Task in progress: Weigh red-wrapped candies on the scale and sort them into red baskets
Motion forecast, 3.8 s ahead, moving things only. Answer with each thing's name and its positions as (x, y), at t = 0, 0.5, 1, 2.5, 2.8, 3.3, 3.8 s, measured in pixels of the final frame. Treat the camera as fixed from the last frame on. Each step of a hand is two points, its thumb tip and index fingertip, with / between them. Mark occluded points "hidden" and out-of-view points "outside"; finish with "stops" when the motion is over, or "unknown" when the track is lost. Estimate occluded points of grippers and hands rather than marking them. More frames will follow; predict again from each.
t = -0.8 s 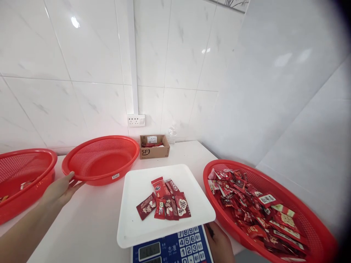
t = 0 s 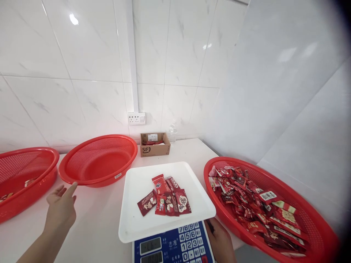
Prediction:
bunch of red-wrapped candies: (160, 198) (160, 198) (168, 196) hidden (114, 171) stops
pair of red-wrapped candies: (179, 197) (179, 197) (179, 197) (179, 197) (179, 197) (198, 203) (195, 204)
left hand: (80, 181)/(69, 182) (165, 219)/(168, 184) (177, 211)/(179, 188) (129, 157)/(126, 157) (163, 176)/(162, 166) (208, 211)/(201, 190) (197, 206)/(193, 198)

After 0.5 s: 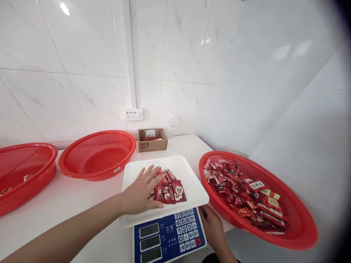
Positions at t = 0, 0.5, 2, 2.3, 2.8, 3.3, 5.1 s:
bunch of red-wrapped candies: (162, 191) (166, 187) hidden (114, 162) stops
pair of red-wrapped candies: (177, 188) (177, 188) (177, 188) (177, 188) (193, 191) (190, 192) hidden
left hand: (163, 206)/(166, 176) (174, 199)/(175, 179) (128, 151)/(125, 152) (160, 168)/(160, 160) (202, 199)/(196, 181) (192, 195)/(188, 188) unknown
right hand: (197, 207)/(195, 211) (198, 206)/(194, 209) (198, 207)/(194, 208) (198, 207)/(194, 209) (198, 207)/(194, 209) (198, 207)/(194, 209) (227, 224)/(221, 221)

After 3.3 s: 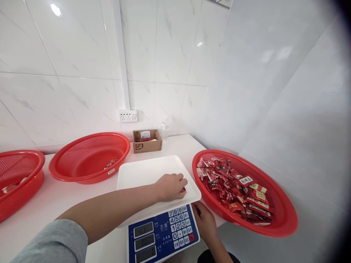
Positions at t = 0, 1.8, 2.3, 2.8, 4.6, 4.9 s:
right hand: (191, 204)/(188, 207) (216, 217)/(212, 215) (211, 188)/(204, 179) unknown

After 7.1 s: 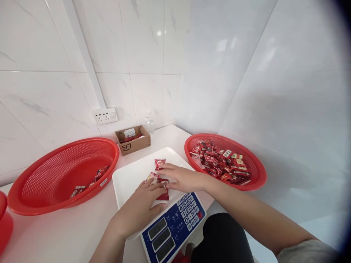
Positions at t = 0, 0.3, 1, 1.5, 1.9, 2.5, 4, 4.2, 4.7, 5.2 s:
long pink-wrapped candy: (146, 182) (146, 182) (146, 182) hidden hidden hidden (138, 196) (142, 193) (154, 168) (151, 164)
handful of red-and-white wrapped candies: (161, 178) (162, 179) (160, 183) (161, 186) (161, 186) (161, 186) (161, 186) (161, 186) (167, 180) (166, 175)
orange-red wrapped candy: hidden hidden hidden hidden hidden (209, 156) (170, 187) (170, 187) (170, 187) (174, 184)
left hand: (166, 204)/(171, 189) (164, 203)/(170, 192) (165, 203)/(170, 193) (158, 193)/(159, 178) (157, 192)/(159, 178) (158, 193)/(159, 176) (146, 190)/(145, 177) (150, 186)/(149, 175) (176, 195)/(175, 175) (180, 180)/(172, 164)
right hand: (166, 187)/(155, 174) (166, 182)/(157, 178) (162, 181)/(157, 169) (213, 169)/(207, 162) (223, 182)/(210, 172) (210, 159)/(206, 157) (206, 194)/(202, 193) (201, 190)/(197, 190) (199, 188)/(194, 187) (199, 189)/(195, 187)

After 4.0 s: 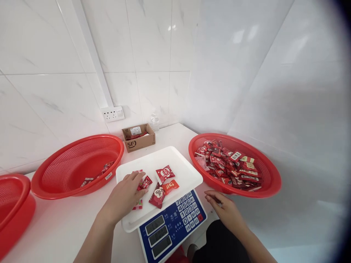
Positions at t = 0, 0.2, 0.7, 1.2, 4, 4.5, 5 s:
red plastic basket: (11, 210) (11, 210) (11, 210) (11, 210) (11, 210) (45, 178) (81, 167)
long pink-wrapped candy: (138, 191) (142, 189) (156, 166) (154, 162) (158, 168) stops
handful of red-and-white wrapped candies: (159, 183) (159, 183) (167, 178) (167, 174) (163, 179) stops
orange-red wrapped candy: (171, 186) (171, 186) (171, 186) (175, 183) (162, 190) stops
left hand: (145, 186)/(146, 174) (150, 183)/(150, 172) (175, 195)/(175, 174) (179, 180)/(173, 163) unknown
right hand: (208, 196)/(204, 194) (203, 192)/(199, 191) (201, 189)/(197, 188) (202, 191)/(197, 188) (200, 193)/(199, 192) stops

